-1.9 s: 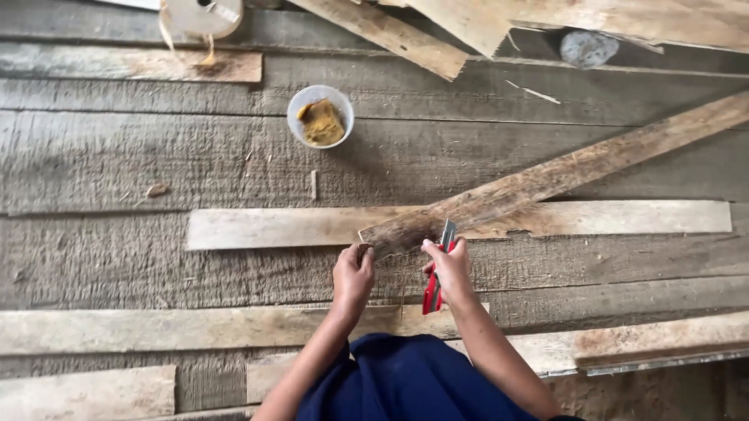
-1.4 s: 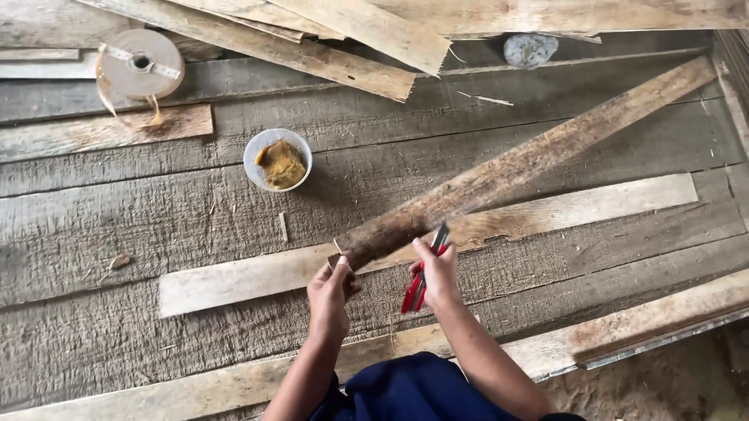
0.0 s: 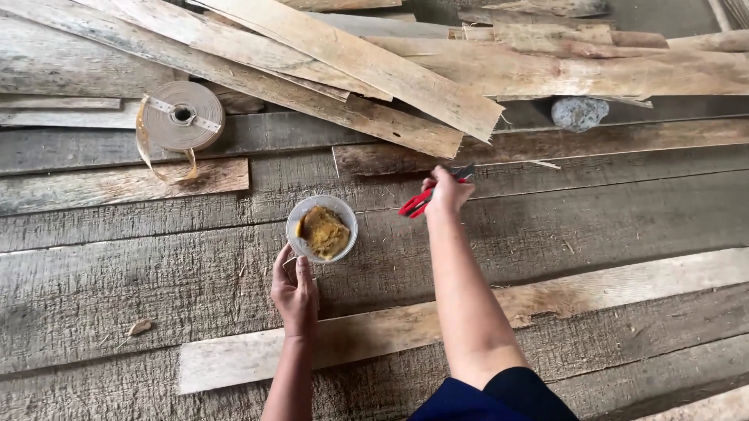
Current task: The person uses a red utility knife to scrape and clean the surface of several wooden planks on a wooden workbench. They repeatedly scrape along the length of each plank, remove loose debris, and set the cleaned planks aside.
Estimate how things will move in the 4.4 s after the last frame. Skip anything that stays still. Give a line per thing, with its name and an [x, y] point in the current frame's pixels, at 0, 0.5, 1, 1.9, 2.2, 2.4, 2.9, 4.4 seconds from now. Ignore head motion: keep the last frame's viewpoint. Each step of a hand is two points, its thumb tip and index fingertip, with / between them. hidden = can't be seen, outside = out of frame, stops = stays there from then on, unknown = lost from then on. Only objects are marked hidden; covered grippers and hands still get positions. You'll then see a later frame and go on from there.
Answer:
red utility knife: [435, 193] [451, 184] [465, 199] [372, 180] [442, 180] [444, 174] [447, 186] outside
dark brown wooden strip: [544, 145] [534, 146] [524, 146] [524, 146] [539, 146] [549, 145] [569, 145] [404, 269]
left hand: [306, 259]/[290, 244] [305, 262]/[291, 247] [306, 260]/[294, 245] [305, 261]/[293, 245] [305, 260]/[293, 245] [304, 261]/[296, 247] [298, 259]/[291, 245] outside
right hand: [435, 173]/[459, 173] [450, 170]/[476, 170] [459, 179]/[464, 181] [365, 181]/[366, 165] [439, 181]/[445, 170] [441, 178]/[446, 167] [446, 183]/[453, 167] outside

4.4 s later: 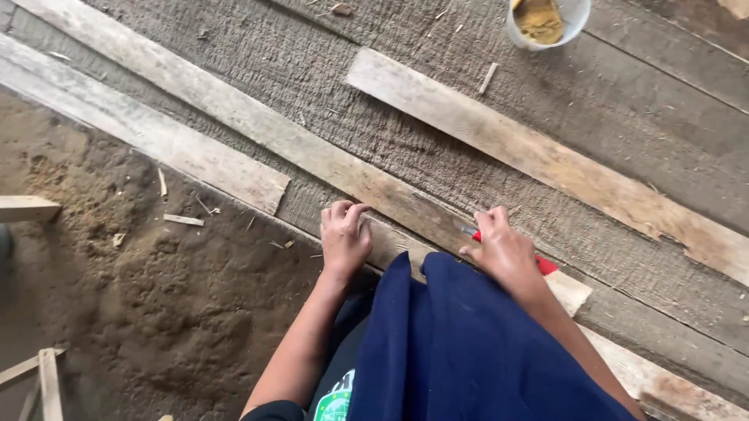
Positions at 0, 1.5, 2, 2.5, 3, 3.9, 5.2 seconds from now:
red utility knife: [509, 249] [418, 213] [469, 124] [455, 166] [398, 180] [416, 200] [371, 210]
pale wooden strip with a notched edge: [562, 167] [562, 167] [586, 186] [555, 193] [477, 221] [461, 244] [451, 230]
long pale speckled wooden strip: [269, 131] [184, 83] [207, 67] [198, 2] [206, 16] stops
left hand: [368, 223]/[368, 211] [219, 106]/[222, 109] [248, 99]/[250, 99] [275, 63]/[282, 77] [274, 133]/[279, 116] [265, 178]/[282, 162] [263, 176]/[281, 171]
right hand: [464, 251]/[478, 222] [389, 215]/[401, 169] [449, 146]/[471, 94] [432, 161]/[439, 105] [383, 179]/[389, 171] [393, 205]/[405, 200] [356, 199]/[370, 188]

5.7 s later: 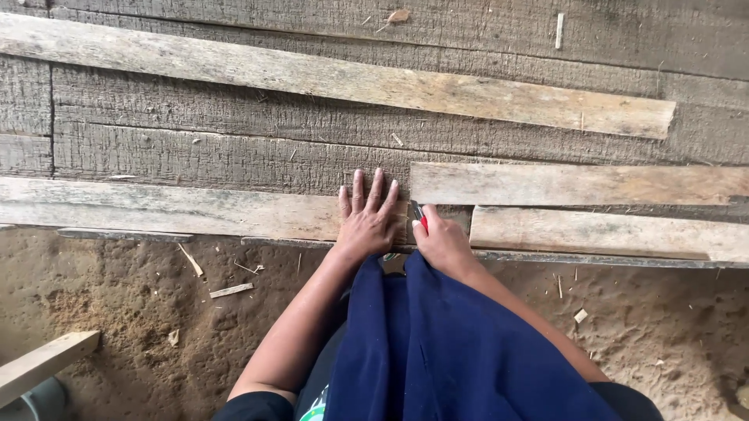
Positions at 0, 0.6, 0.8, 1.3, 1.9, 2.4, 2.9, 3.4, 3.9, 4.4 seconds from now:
red utility knife: [424, 221] [420, 234] [414, 231] [429, 260] [422, 260] [497, 218] [507, 219] [509, 217] [512, 216] [520, 223]
pale wooden strip with a notched edge: [609, 185] [609, 185] [609, 185] [609, 185] [609, 185] [609, 185] [622, 184] [620, 186] [636, 182] [624, 192]
left hand: [400, 229]/[396, 186] [399, 236]/[399, 188] [400, 236]/[399, 188] [400, 236]/[398, 188] [396, 234]/[396, 187] [411, 214]/[414, 170] [414, 214]/[418, 168] [392, 222]/[389, 200] [424, 199]/[437, 161] [417, 200]/[437, 162]
right hand: [416, 226]/[423, 222] [410, 222]/[418, 222] [409, 232]/[417, 232] [413, 233]/[421, 228] [408, 231]/[417, 230] [484, 226]/[491, 214] [485, 225]/[506, 214] [493, 224]/[508, 212] [496, 225]/[506, 214] [501, 217]/[514, 215]

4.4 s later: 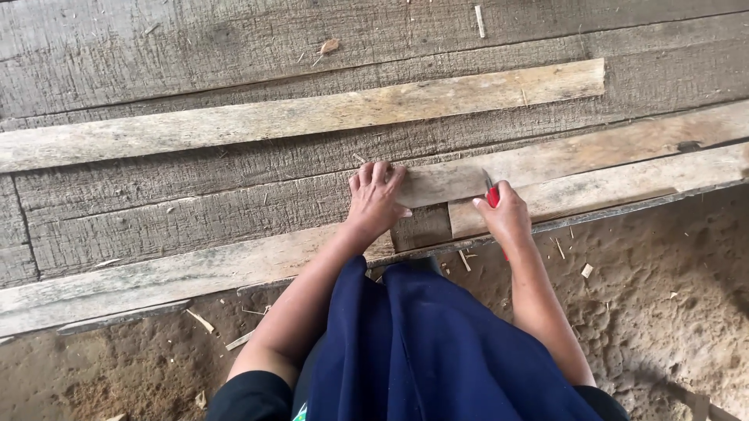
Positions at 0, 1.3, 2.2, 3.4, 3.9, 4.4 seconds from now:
red utility knife: [495, 205] [502, 203] [474, 205] [464, 217] [462, 213] [465, 222]
pale wooden strip with a notched edge: [579, 153] [567, 155] [599, 147] [618, 150] stops
left hand: [393, 210]/[402, 170] [380, 209]/[380, 175] [401, 215]/[424, 187] [427, 208]/[431, 185] stops
right hand: [476, 204]/[488, 199] [483, 199]/[495, 195] [460, 214]/[468, 206] [451, 192]/[456, 194] stops

